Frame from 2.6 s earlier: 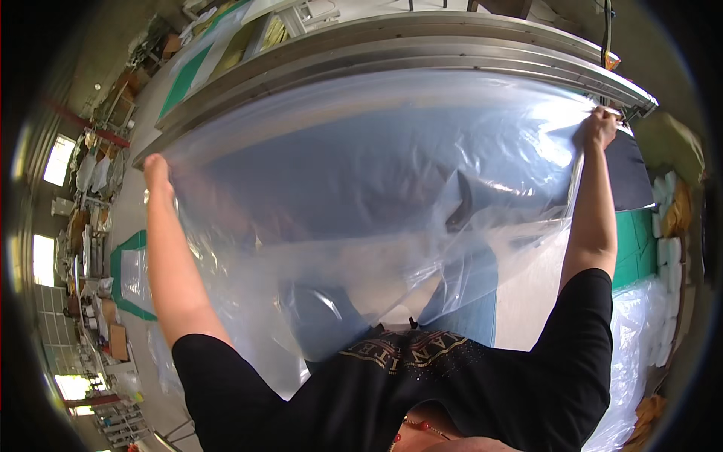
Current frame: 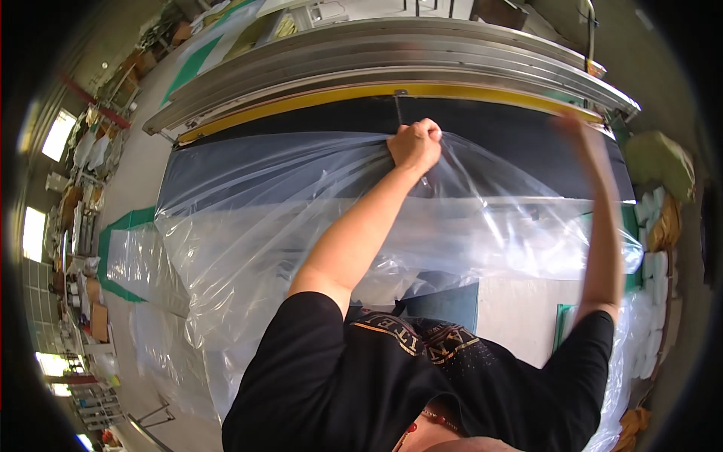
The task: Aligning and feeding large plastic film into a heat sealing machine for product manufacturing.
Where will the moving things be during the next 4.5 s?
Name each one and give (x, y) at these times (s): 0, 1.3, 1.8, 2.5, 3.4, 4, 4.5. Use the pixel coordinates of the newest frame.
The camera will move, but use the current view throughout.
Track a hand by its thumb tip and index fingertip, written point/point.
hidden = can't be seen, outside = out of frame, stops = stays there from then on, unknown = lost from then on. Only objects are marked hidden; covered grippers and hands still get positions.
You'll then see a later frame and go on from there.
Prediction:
large clear plastic film sheet: (378, 232) (401, 215) (315, 224) (326, 215) (365, 203) (388, 152) (401, 172)
left hand: (448, 131)/(447, 131) (174, 269)/(170, 260) (102, 250)/(105, 247) (208, 151)/(205, 151) (201, 147)/(199, 143) (153, 121)/(156, 120) (193, 131)/(193, 129)
right hand: (575, 139)/(578, 124) (573, 163)/(569, 157) (627, 179)/(629, 182) (629, 205)/(632, 200) (603, 181)/(604, 179) (637, 129)/(638, 126) (608, 134)/(612, 137)

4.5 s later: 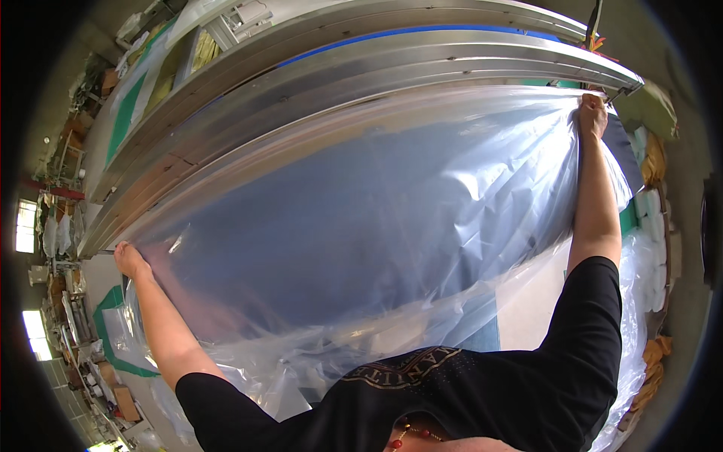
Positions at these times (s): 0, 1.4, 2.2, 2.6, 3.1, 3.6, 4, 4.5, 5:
large clear plastic film sheet: (373, 232) (359, 226) (350, 300) (338, 300) (308, 340) (294, 313) (311, 281) (309, 307) (306, 313)
left hand: (124, 241)/(123, 239) (139, 222)/(139, 220) (303, 189)/(303, 188) (270, 223)/(257, 219) (293, 321)/(285, 308) (143, 288)/(110, 292) (250, 358)/(251, 362) (231, 246)/(208, 236) (195, 241)/(189, 245)
right hand: (584, 92)/(587, 92) (592, 99)/(589, 98) (579, 133)/(576, 110) (347, 172)/(349, 164) (391, 186)/(388, 180) (514, 146)/(514, 144) (500, 156)/(502, 153) (494, 159)/(498, 155) (502, 166)/(505, 163)

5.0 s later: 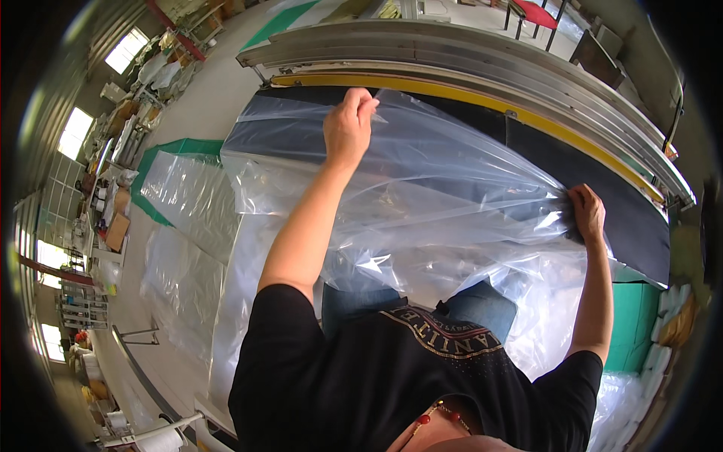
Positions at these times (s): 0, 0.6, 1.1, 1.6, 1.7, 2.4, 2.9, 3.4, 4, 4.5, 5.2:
large clear plastic film sheet: (407, 203) (413, 213) (423, 215) (422, 215) (422, 215) (427, 211) (429, 214) (447, 182) (455, 191) (439, 191) (441, 189)
left hand: (374, 103)/(368, 102) (410, 158)/(404, 140) (417, 147)/(416, 138) (415, 130)/(403, 110) (412, 132)/(398, 112) (415, 129)/(417, 123) (412, 121)/(406, 118) (342, 50)/(339, 54) (370, 76)/(366, 80) stops
right hand: (575, 190)/(577, 190) (597, 217)/(601, 218) (598, 216)/(601, 218) (598, 215)/(600, 216) (598, 216)/(600, 218) (598, 216)/(601, 219) (602, 215)/(605, 217) (597, 113)/(599, 112) (573, 130)/(576, 130) (571, 141)/(568, 130) (572, 139)/(569, 129)

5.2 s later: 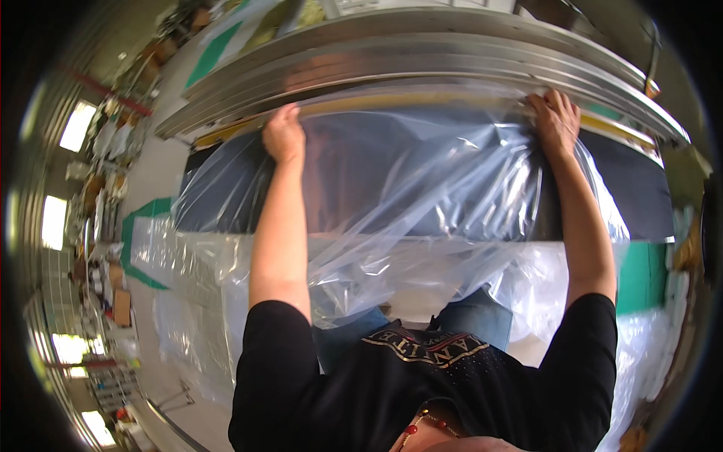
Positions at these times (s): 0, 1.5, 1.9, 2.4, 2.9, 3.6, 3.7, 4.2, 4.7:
large clear plastic film sheet: (401, 209) (383, 217) (403, 248) (413, 256) (369, 257) (348, 236) (361, 233) (369, 247) (409, 235)
left hand: (294, 109)/(292, 105) (268, 129)/(261, 121) (414, 207)/(408, 174) (425, 213)/(419, 180) (420, 198)/(414, 173) (421, 245)/(392, 223) (432, 262)/(417, 237) (226, 380)/(247, 324) (312, 298)/(327, 276)
right hand: (540, 106)/(534, 95) (565, 96)/(569, 107) (643, 213)/(648, 210) (482, 177)/(475, 149) (463, 145)/(460, 144) (516, 91)/(503, 86) (510, 86)/(500, 81) (531, 89)/(523, 93) (645, 151)/(639, 159)

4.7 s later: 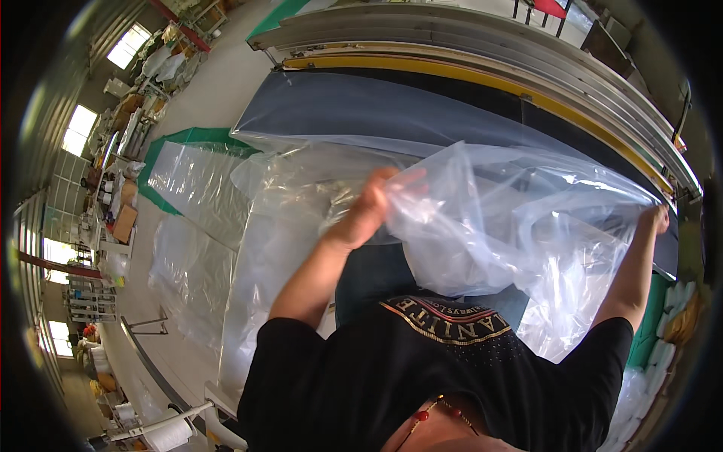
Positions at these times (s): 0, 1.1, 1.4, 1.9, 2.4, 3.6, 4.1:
large clear plastic film sheet: (463, 198) (483, 196) (474, 203) (458, 196) (437, 194) (434, 197) (430, 205)
left hand: (388, 198)/(404, 188) (264, 97)/(242, 87) (335, 186)/(355, 179) (253, 166)/(261, 168) (281, 118)/(273, 107) (271, 102)/(266, 104) (273, 93)/(270, 92)
right hand: (667, 202)/(661, 209) (662, 212)/(662, 218) (663, 219)/(662, 227) (671, 229)/(670, 236) (656, 240)/(657, 236) (673, 254)/(675, 258) unknown

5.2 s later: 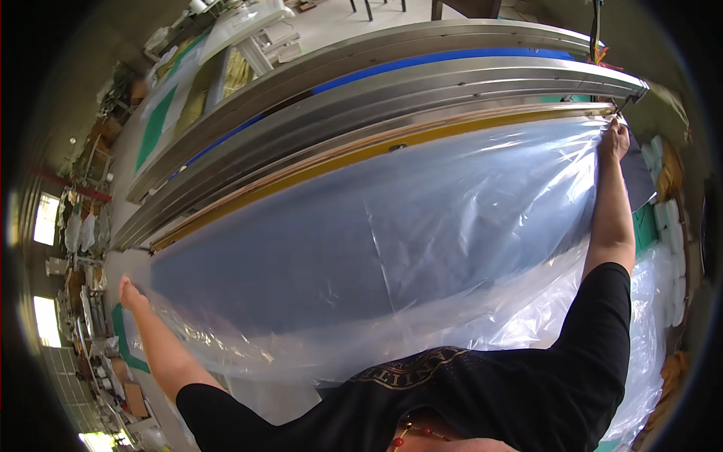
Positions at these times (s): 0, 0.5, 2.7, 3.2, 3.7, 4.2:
large clear plastic film sheet: (384, 254) (406, 239) hidden (369, 302) (505, 343) (562, 352)
left hand: (125, 274)/(124, 273) (139, 261)/(138, 259) (150, 293)/(141, 297) (313, 349)/(316, 338) (258, 332)/(219, 336) (313, 348)/(312, 347)

